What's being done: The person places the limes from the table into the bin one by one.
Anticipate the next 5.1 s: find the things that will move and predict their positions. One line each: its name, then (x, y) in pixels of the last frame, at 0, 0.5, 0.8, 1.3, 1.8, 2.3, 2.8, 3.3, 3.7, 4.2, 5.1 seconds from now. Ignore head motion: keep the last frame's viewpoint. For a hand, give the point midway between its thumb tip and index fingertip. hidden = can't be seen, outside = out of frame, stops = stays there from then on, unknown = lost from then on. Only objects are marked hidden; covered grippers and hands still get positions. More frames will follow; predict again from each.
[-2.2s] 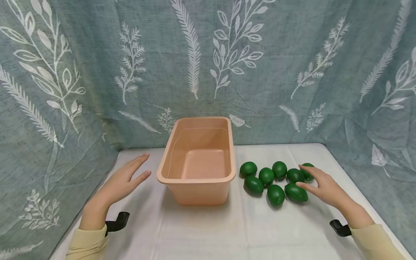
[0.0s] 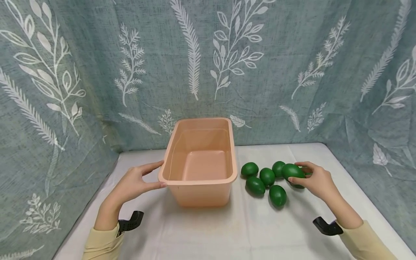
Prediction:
green lime: (293, 173) (275, 155) (261, 149) (236, 141) (215, 140) (193, 177) (193, 177) (193, 177) (193, 177) hidden hidden
right hand: (280, 169) (264, 152) (250, 146) (227, 139) (205, 138) (206, 135) (236, 136) (260, 152) (271, 169) (270, 184) (270, 188)

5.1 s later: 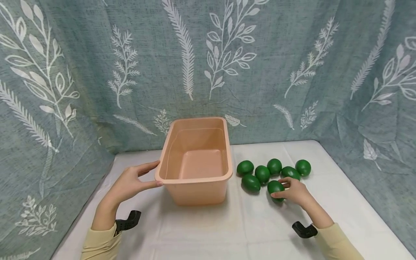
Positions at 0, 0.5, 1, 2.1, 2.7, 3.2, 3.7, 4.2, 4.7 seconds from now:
green lime: (276, 191) (274, 179) (264, 161) (213, 144) (186, 167) stops
right hand: (265, 186) (262, 175) (252, 158) (202, 142) (211, 137) (239, 139) (262, 152) (277, 161) (280, 169)

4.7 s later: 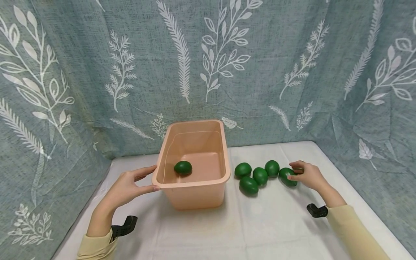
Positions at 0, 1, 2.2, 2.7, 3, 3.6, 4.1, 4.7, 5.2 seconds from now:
green lime: (288, 177) (289, 175) (292, 169) (280, 156) (269, 147) (244, 136) (217, 136) (208, 163) (208, 163)
right hand: (277, 169) (277, 172) (281, 166) (269, 153) (259, 145) (235, 135) (209, 135) (206, 134) (237, 133)

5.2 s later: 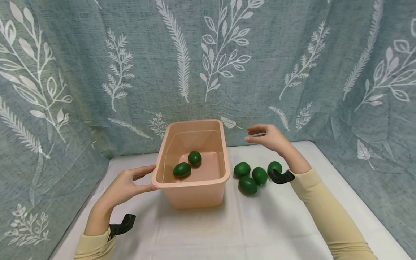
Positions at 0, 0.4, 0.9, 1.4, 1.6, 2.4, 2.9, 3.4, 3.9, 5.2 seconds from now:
green lime: (298, 170) (298, 170) (298, 170) (298, 170) (298, 170) (298, 169) (298, 167) (295, 159) (278, 149) (211, 141)
right hand: (236, 134) (259, 139) (276, 147) (289, 156) (292, 159) (287, 164) (286, 162) (280, 154) (264, 144) (200, 138)

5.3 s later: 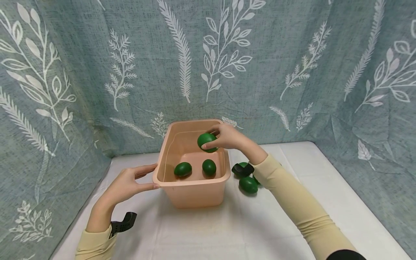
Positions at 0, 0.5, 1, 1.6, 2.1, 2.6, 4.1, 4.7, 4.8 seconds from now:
green lime: (208, 142) (200, 175) stops
green lime: (275, 170) (275, 170) (275, 170) (275, 170) (275, 170) (276, 170) (267, 151) (245, 139) (241, 138)
right hand: (197, 139) (214, 137) (244, 140) (263, 154) (270, 163) (268, 165) (256, 147) (234, 136) (230, 135)

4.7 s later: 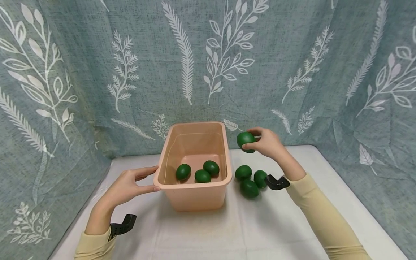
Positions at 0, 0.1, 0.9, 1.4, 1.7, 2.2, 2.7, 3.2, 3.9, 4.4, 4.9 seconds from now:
green lime: (246, 142) (242, 140) (208, 145) (214, 152) stops
green lime: (261, 179) (261, 179) (261, 179) (261, 179) (261, 179) (261, 179) (261, 179) (262, 179) (263, 179) (265, 173) (261, 162)
right hand: (236, 138) (232, 137) (199, 136) (217, 136) (233, 142) (250, 156) (255, 168) (253, 175) (254, 176) (255, 170) (252, 159)

